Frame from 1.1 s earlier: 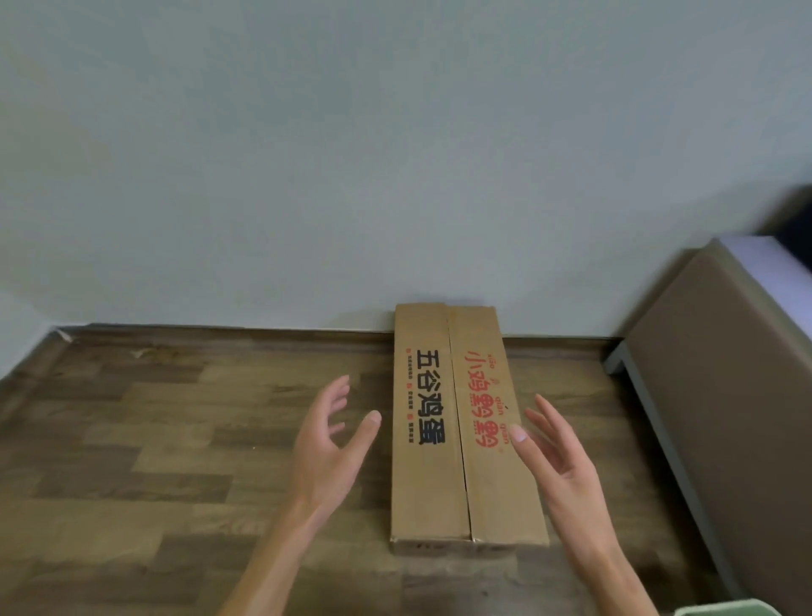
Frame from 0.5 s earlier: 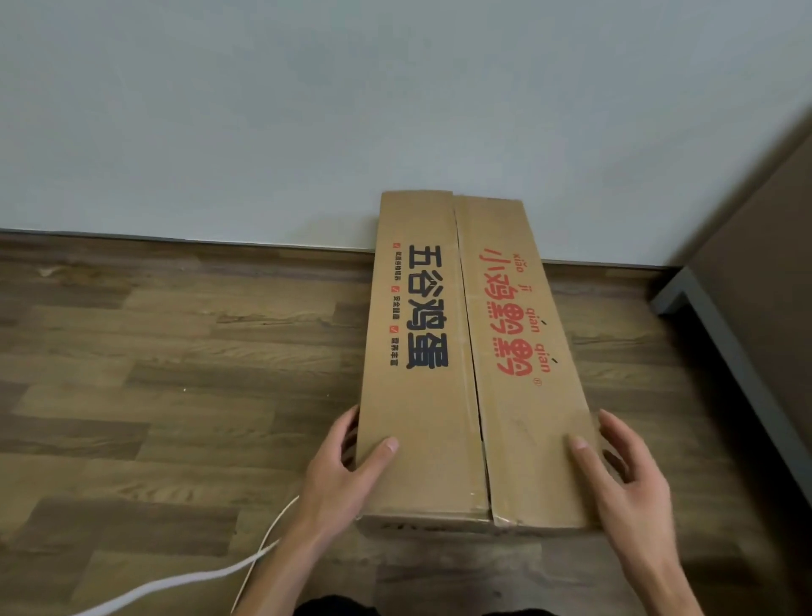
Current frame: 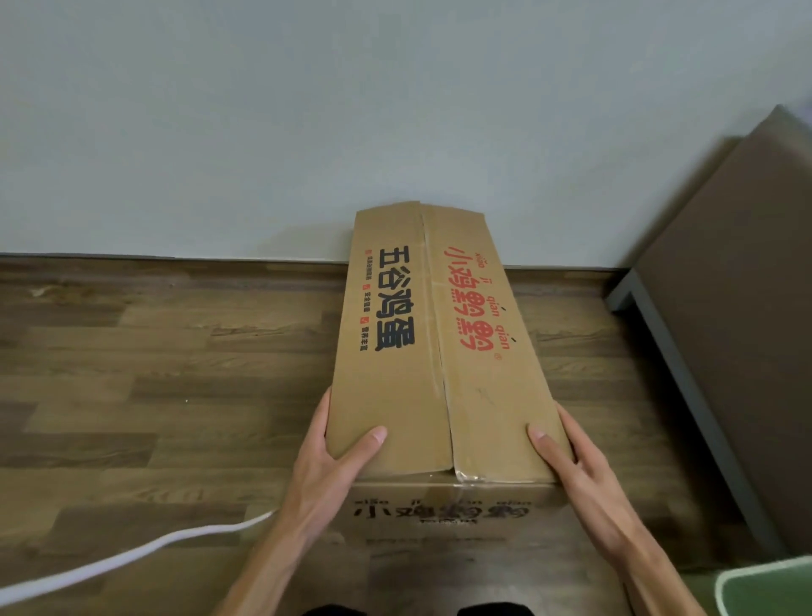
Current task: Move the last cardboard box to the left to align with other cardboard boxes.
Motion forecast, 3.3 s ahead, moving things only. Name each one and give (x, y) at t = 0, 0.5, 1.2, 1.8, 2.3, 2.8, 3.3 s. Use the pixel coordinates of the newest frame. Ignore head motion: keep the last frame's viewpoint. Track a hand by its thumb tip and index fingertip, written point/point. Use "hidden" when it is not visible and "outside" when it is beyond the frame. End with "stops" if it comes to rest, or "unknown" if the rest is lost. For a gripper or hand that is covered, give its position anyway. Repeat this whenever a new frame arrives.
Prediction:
brown cardboard box with Chinese print: (440, 356) outside hidden hidden hidden hidden hidden
right hand: (535, 427)/(546, 394) outside unknown

